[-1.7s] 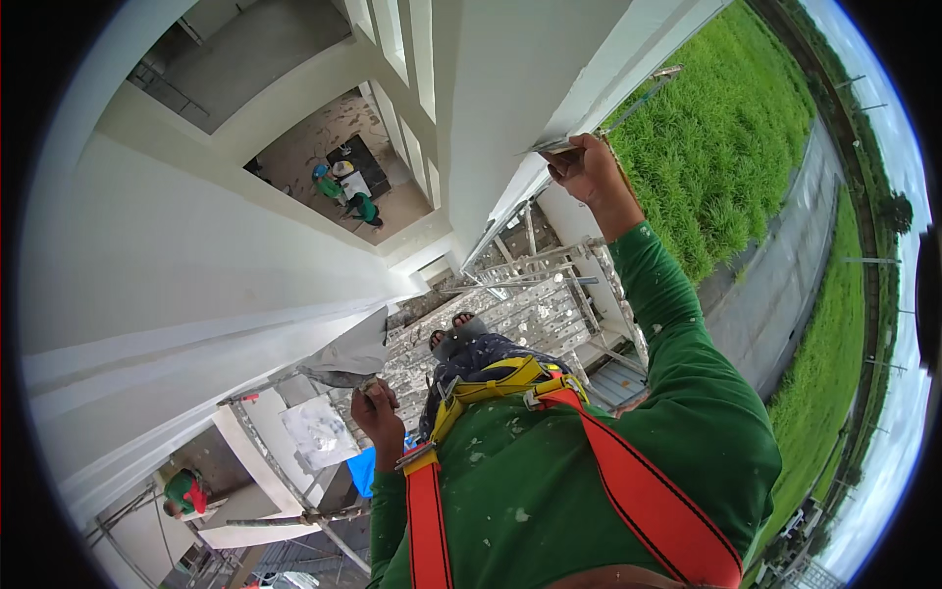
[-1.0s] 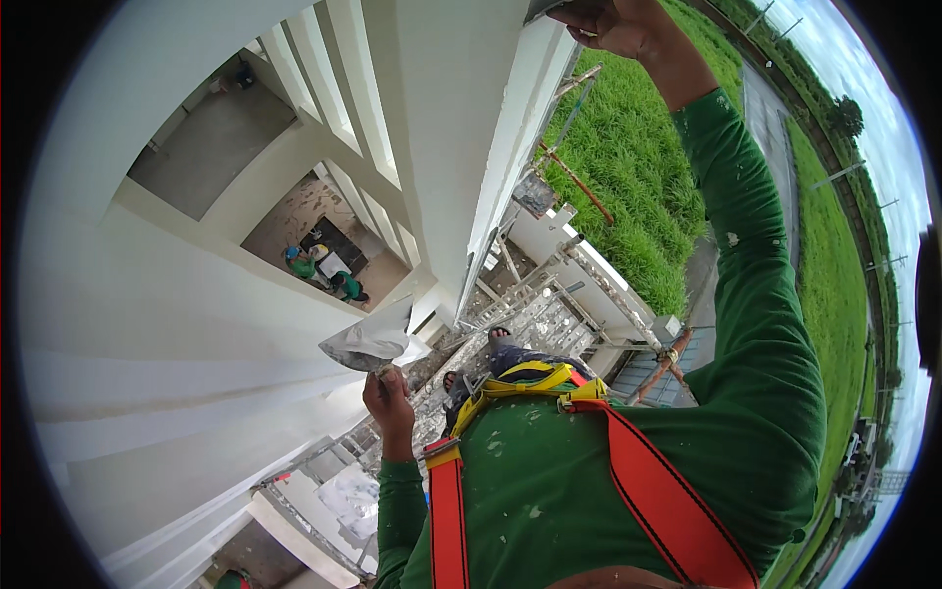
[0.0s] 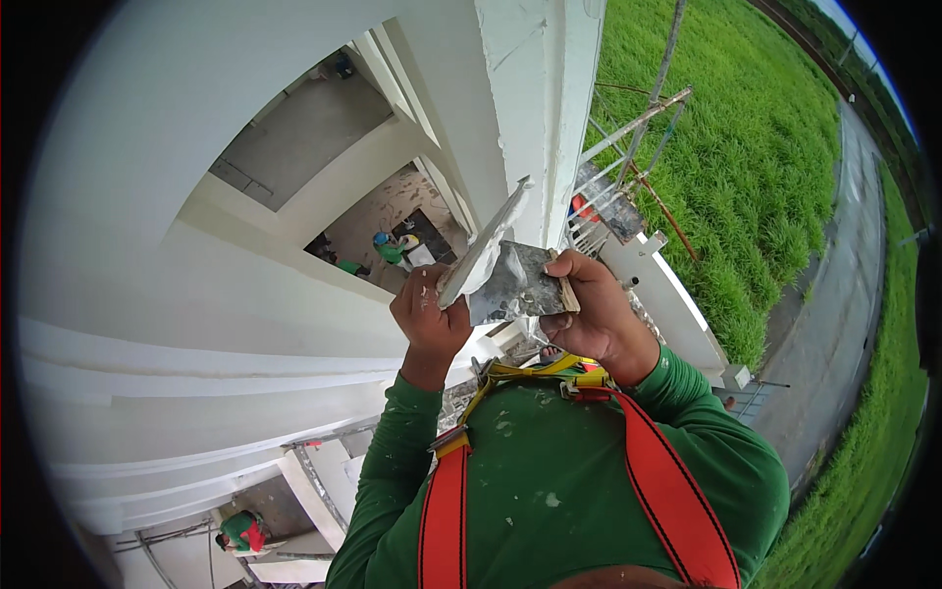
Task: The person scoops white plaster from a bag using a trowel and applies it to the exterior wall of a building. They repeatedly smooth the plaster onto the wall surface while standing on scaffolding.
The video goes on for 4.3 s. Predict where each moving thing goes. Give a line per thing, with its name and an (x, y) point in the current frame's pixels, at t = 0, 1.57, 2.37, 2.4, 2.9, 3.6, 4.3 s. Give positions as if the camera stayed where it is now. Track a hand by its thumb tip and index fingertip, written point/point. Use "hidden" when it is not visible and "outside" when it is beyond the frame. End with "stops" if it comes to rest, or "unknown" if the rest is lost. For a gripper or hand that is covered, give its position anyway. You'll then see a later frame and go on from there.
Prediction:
wide putty knife with handle: (474, 262) (440, 325) (439, 316) (439, 317) (439, 333) (441, 332) (444, 263)
rectangular steel scraper with wooden grip: (523, 283) hidden hidden hidden hidden outside (541, 155)
left hand: (458, 282)/(446, 277) (439, 358)/(440, 359) (439, 349)/(435, 354) (439, 348)/(436, 354) (440, 365)/(436, 370) (443, 362)/(436, 361) (443, 319)/(460, 331)

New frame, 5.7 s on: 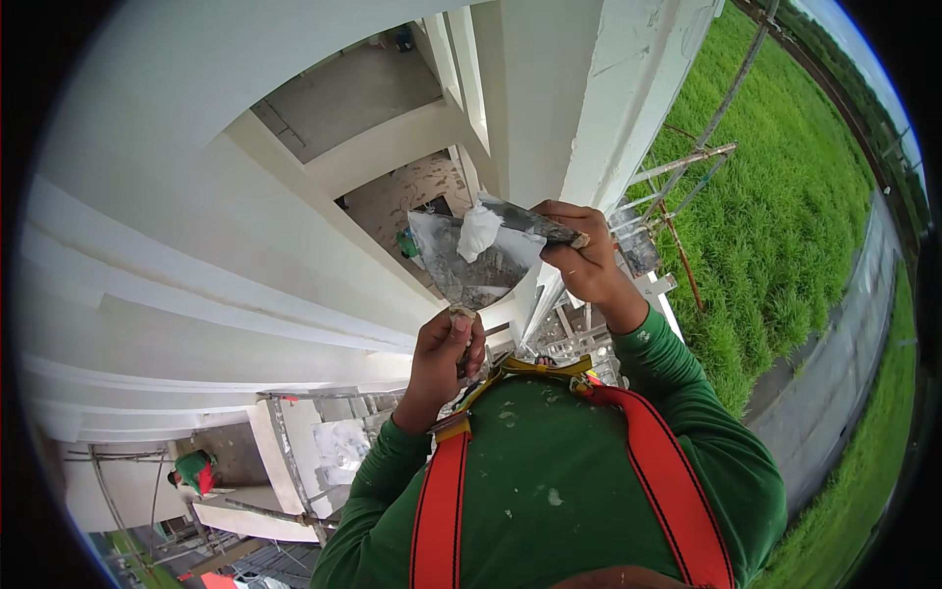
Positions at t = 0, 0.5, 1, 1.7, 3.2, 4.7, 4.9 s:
wide putty knife with handle: (471, 268) (463, 260) (493, 334) (489, 292) (410, 304) (445, 263) (474, 230)
rectangular steel scraper with wooden grip: (537, 224) (517, 270) (595, 247) (552, 288) (662, 12) (603, 98) (601, 143)
left hand: (460, 314)/(473, 333) (455, 307)/(471, 319) (467, 347)/(464, 347) (460, 307)/(451, 300) (422, 335)/(423, 342) (454, 299)/(455, 306) (479, 275)/(486, 286)
right hand: (554, 249)/(544, 236) (540, 287)/(531, 277) (623, 250)/(603, 231) (571, 287)/(561, 281) (672, 55)/(684, 0) (618, 132)/(600, 88) (625, 168)/(616, 136)

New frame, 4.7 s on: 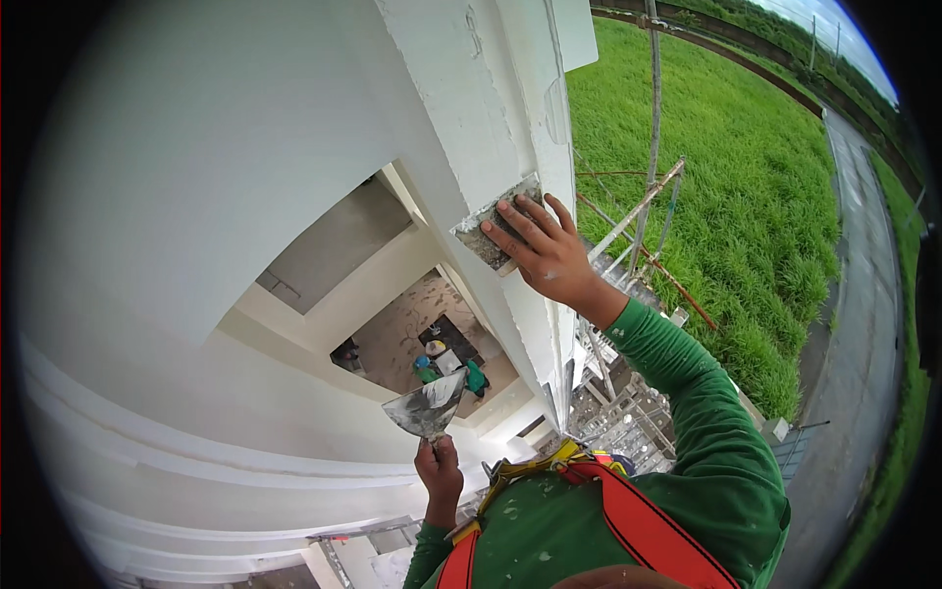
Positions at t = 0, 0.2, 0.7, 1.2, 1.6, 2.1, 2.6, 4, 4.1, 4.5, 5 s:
wide putty knife with handle: (428, 409) (435, 382) (466, 370) (421, 421) (421, 462) (427, 462) (436, 453) (439, 433) (440, 436) (450, 444) (450, 448)
rectangular steel scraper with wooden grip: (497, 228) (506, 275) (520, 380) (522, 51) outside outside (450, 14) (448, 57) (455, 97) (492, 147) outside
left hand: (445, 437)/(448, 442) (449, 419)/(461, 424) (447, 403)/(444, 393) (433, 448)/(427, 453) (431, 488)/(426, 489) (437, 487)/(433, 490) (443, 480)/(439, 484) (444, 463)/(441, 468) (445, 466)/(442, 471) (455, 470)/(451, 475) (456, 475)/(453, 480)
right hand: (526, 250)/(488, 223) (538, 286)/(516, 264) (550, 378)/(523, 364) (559, 73)/(550, 75) outside outside (482, 59)/(469, 8) (504, 81)/(435, 37) (514, 119)/(447, 77) (542, 149)/(505, 120) outside

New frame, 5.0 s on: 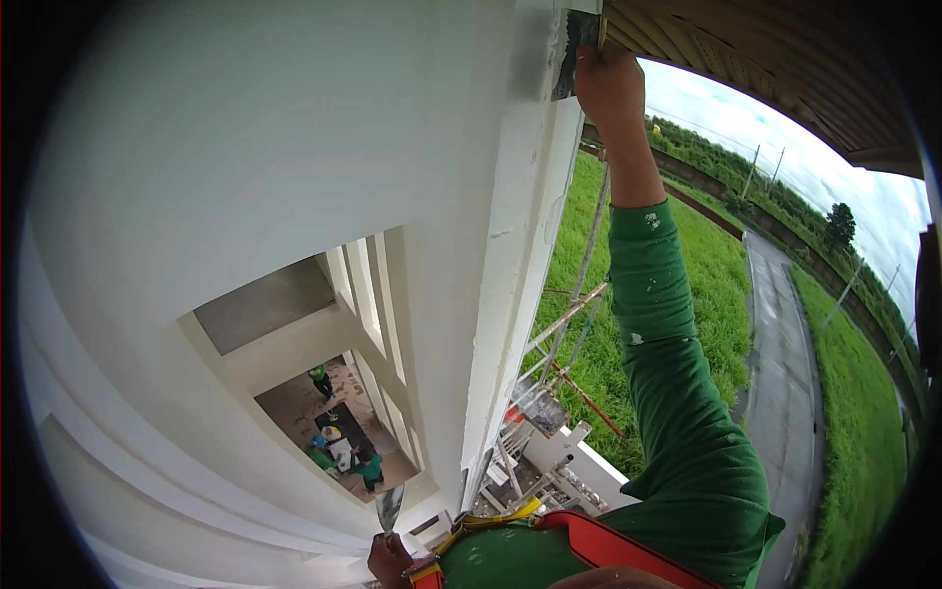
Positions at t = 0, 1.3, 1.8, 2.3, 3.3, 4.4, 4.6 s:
wide putty knife with handle: (389, 509) (377, 512) (382, 443) (426, 424) (402, 467) (377, 511) (376, 509)
rectangular steel scraper with wooden grip: (578, 53) (508, 221) (489, 361) (488, 416) (521, 343) (471, 416) (478, 385)
left hand: (395, 536)/(390, 542) (382, 539)/(378, 544) (396, 475)/(398, 485) (433, 464)/(446, 470) (414, 499)/(427, 510) (382, 538)/(406, 547) (380, 536)/(404, 546)
right hand: (580, 47)/(590, 61) (535, 246)/(512, 204) (510, 374)/(499, 353) (510, 424)/(502, 415) (530, 372)/(525, 351) (479, 420)/(482, 423) (488, 392)/(490, 395)

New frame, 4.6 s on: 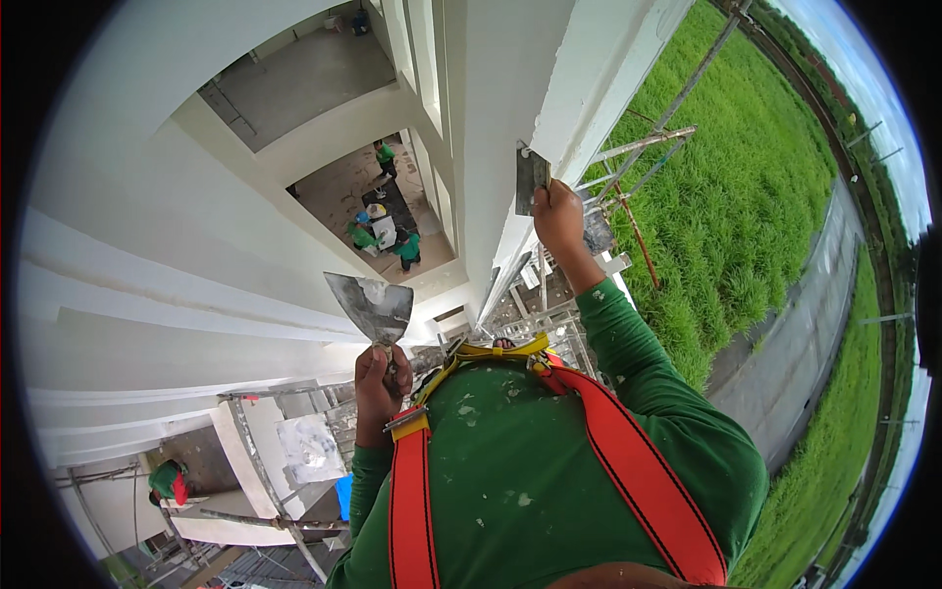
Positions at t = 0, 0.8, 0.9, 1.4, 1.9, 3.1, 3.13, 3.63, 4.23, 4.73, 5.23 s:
wide putty knife with handle: (375, 312) (392, 293) (384, 297) (385, 276) (439, 247) (428, 303) (430, 302) (438, 278) (446, 269) (438, 238) (422, 270)
rectangular steel scraper with wooden grip: (531, 180) hidden hidden hidden (499, 243) (478, 257) (475, 255) (496, 280) (515, 251) (518, 224) hidden
left hand: (373, 347)/(399, 362) (386, 332)/(403, 349) (384, 334)/(399, 351) (383, 311)/(401, 326) (423, 297)/(446, 313) (426, 326)/(442, 342) (429, 323)/(444, 339) (435, 300)/(429, 299) (437, 312)/(443, 337) (415, 276)/(405, 265) (417, 306)/(409, 307)

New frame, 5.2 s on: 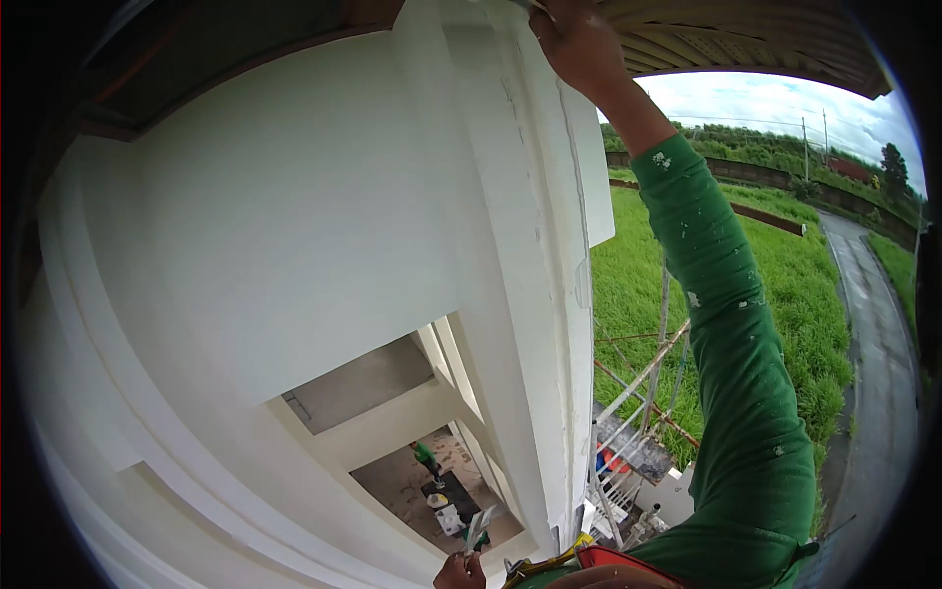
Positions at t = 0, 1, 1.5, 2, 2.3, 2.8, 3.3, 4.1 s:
wide putty knife with handle: (477, 530) (494, 542) (494, 542) (496, 542) (495, 536) (497, 545) (500, 548) (479, 573)
rectangular steel scraper with wooden grip: (527, 4) (470, 18) (470, 33) (470, 48) (481, 72) (500, 116) (529, 293) (547, 455)
left hand: (476, 556)/(469, 558) (495, 566)/(493, 569) (494, 570)/(490, 573) (505, 574)/(494, 573) (495, 562)/(491, 567) (492, 571)/(491, 576) (497, 571)/(490, 577) outside
right hand: (542, 9)/outside (493, 7)/outside outside (509, 55)/(481, 36) outside (531, 134)/(498, 103) (555, 313)/(526, 281) (558, 460)/(545, 451)

